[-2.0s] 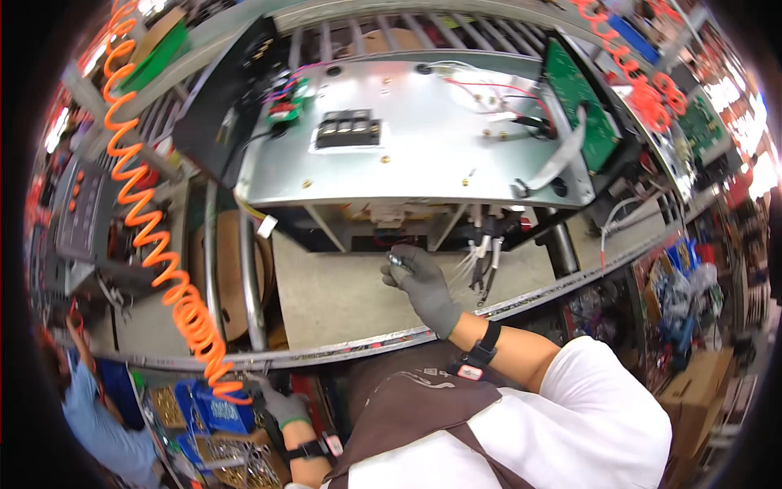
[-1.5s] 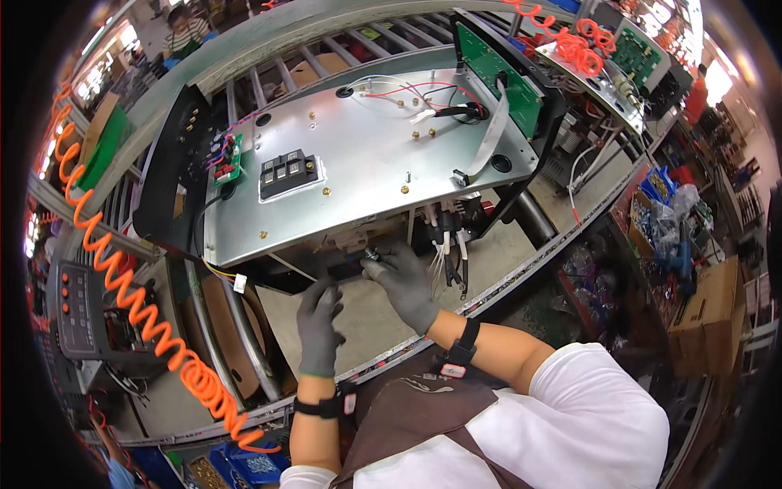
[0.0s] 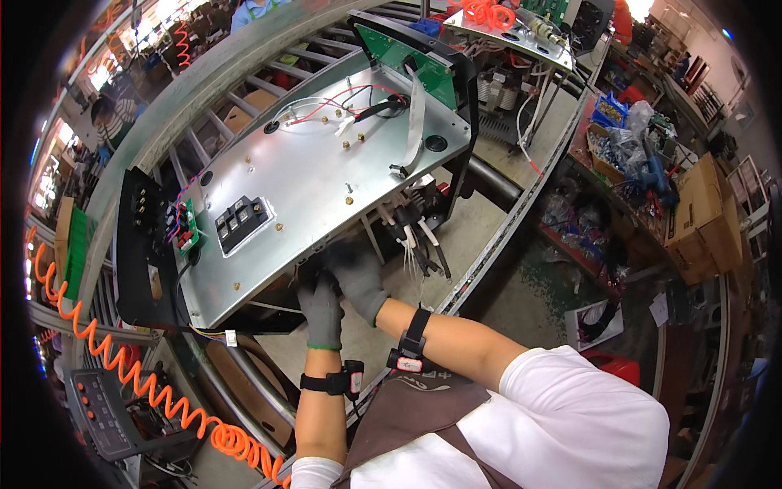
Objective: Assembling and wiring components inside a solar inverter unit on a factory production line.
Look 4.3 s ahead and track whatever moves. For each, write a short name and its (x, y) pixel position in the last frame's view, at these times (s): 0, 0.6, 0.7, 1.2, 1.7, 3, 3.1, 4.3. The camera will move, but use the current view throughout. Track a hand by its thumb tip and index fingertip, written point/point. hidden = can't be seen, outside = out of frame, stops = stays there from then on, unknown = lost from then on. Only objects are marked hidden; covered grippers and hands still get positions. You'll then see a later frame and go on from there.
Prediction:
open metal inverter chassis with black end panels: (312, 196) (312, 196) (312, 196) (310, 203) (329, 228) (335, 254) stops
silver bolt with washer: hidden hidden (349, 289) hidden hidden (326, 261) (327, 261) hidden
left hand: (325, 272)/(324, 255) (354, 290)/(343, 279) (355, 288)/(354, 276) (360, 282)/(361, 278) (408, 341)/(403, 328) (324, 275)/(314, 273) (323, 273)/(313, 271) (282, 282)/(278, 268)
right hand: (328, 256)/(327, 254) (339, 268)/(339, 264) (355, 283)/(349, 280) (452, 174)/(453, 150) (446, 128)/(450, 126) (333, 256)/(318, 254) (336, 258)/(321, 256) (335, 271)/(328, 263)

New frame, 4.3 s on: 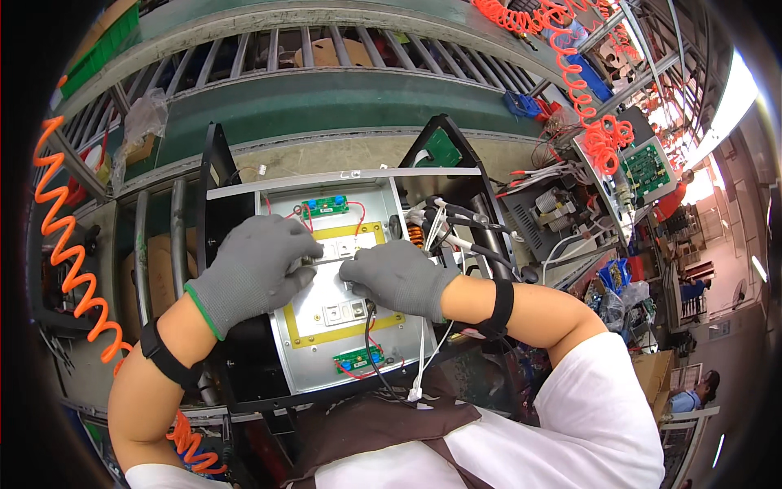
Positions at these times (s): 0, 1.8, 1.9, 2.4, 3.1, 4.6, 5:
left hand: (306, 274)/(309, 255) (318, 281)/(330, 258) (320, 281)/(332, 257) (337, 294)/(335, 264) (342, 289)/(336, 268) (334, 289)/(341, 280) (338, 295)/(348, 285)
right hand: (357, 290)/(353, 277) (349, 278)/(346, 273) (348, 278)/(345, 273) (459, 313)/(456, 299) (452, 269)/(448, 256) (460, 266)/(451, 256) (459, 270)/(449, 258)

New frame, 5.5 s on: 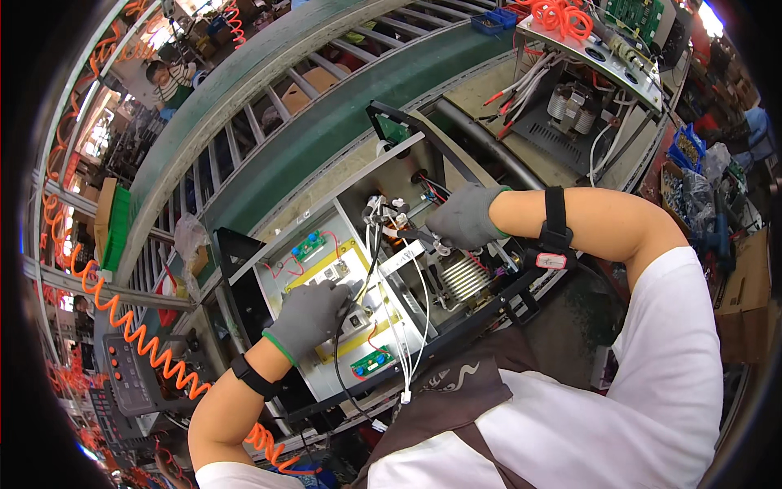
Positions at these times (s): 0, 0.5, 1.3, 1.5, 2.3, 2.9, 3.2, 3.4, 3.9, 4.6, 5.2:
left hand: (340, 309)/(344, 293) (338, 310)/(338, 291) (336, 306)/(329, 299) (335, 306)/(329, 298) (333, 307)/(337, 291) (343, 309)/(337, 297) (351, 305)/(341, 299) (350, 309)/(338, 311) (359, 309)/(349, 305) (361, 295)/(351, 315) (350, 314)/(344, 304)

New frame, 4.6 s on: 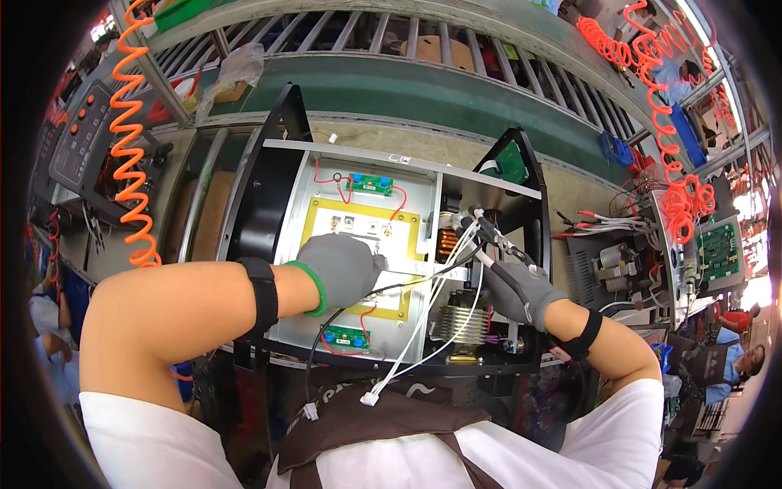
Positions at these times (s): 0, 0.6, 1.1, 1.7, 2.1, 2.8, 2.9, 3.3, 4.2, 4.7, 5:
left hand: (379, 266)/(350, 273) (355, 274)/(352, 258) (353, 272)/(356, 254) (369, 274)/(349, 265) (364, 273)/(351, 260) (348, 283)/(335, 266) (333, 302)/(328, 277) (314, 357)/(315, 341) (517, 334)/(516, 312) (528, 281)/(523, 263) (528, 277)/(523, 261)
right hand: (491, 290)/(479, 266) (491, 292)/(493, 287) (490, 292)/(490, 285) (488, 291)/(490, 284) (483, 293)/(489, 284) (489, 294)/(489, 280) (491, 292)/(487, 274) (512, 250)/(508, 241) (371, 256)/(372, 242) (388, 255)/(382, 249) (381, 254)/(378, 248)

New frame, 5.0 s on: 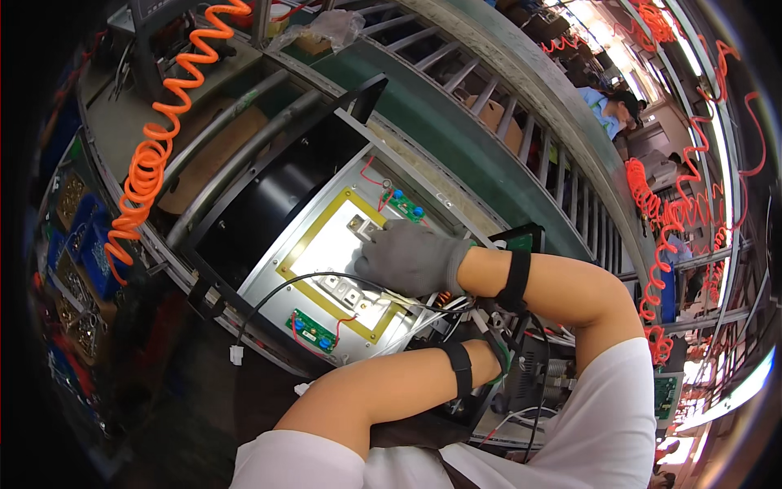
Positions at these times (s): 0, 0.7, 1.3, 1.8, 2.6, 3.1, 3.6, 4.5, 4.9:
left hand: (491, 353)/(491, 338) (497, 348)/(497, 334) (497, 351)/(498, 337) (496, 354)/(497, 342) (493, 358)/(494, 348) (488, 361)/(489, 350) (482, 363)/(483, 354) outside/(502, 485) outside/(384, 488)
right hand: (380, 272)/(378, 265) (385, 278)/(377, 267) (386, 276)/(385, 269) (384, 279)/(380, 271) (388, 281)/(381, 270) (370, 286)/(376, 270) (378, 289)/(376, 278) outside outside

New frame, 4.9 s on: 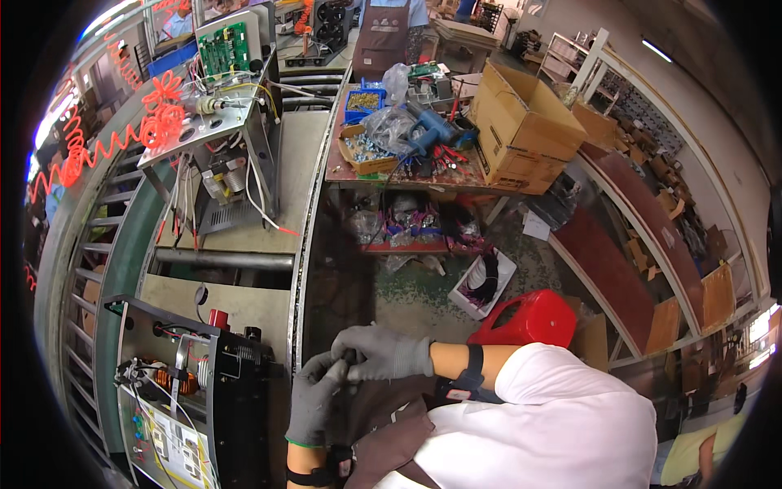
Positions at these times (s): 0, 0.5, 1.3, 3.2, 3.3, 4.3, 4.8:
left hand: (343, 364)/(346, 357) (344, 279)/(345, 281) (349, 208)/(341, 205) (439, 342)/(443, 348) (436, 344)/(440, 351) (391, 370)/(395, 369) (467, 348)/(469, 357)
right hand: (353, 374)/(341, 355) (355, 287)/(346, 283) (349, 204)/(344, 209) (380, 182)/(382, 177) (377, 183)/(378, 179) (373, 188)/(374, 182) (403, 229)/(405, 225)

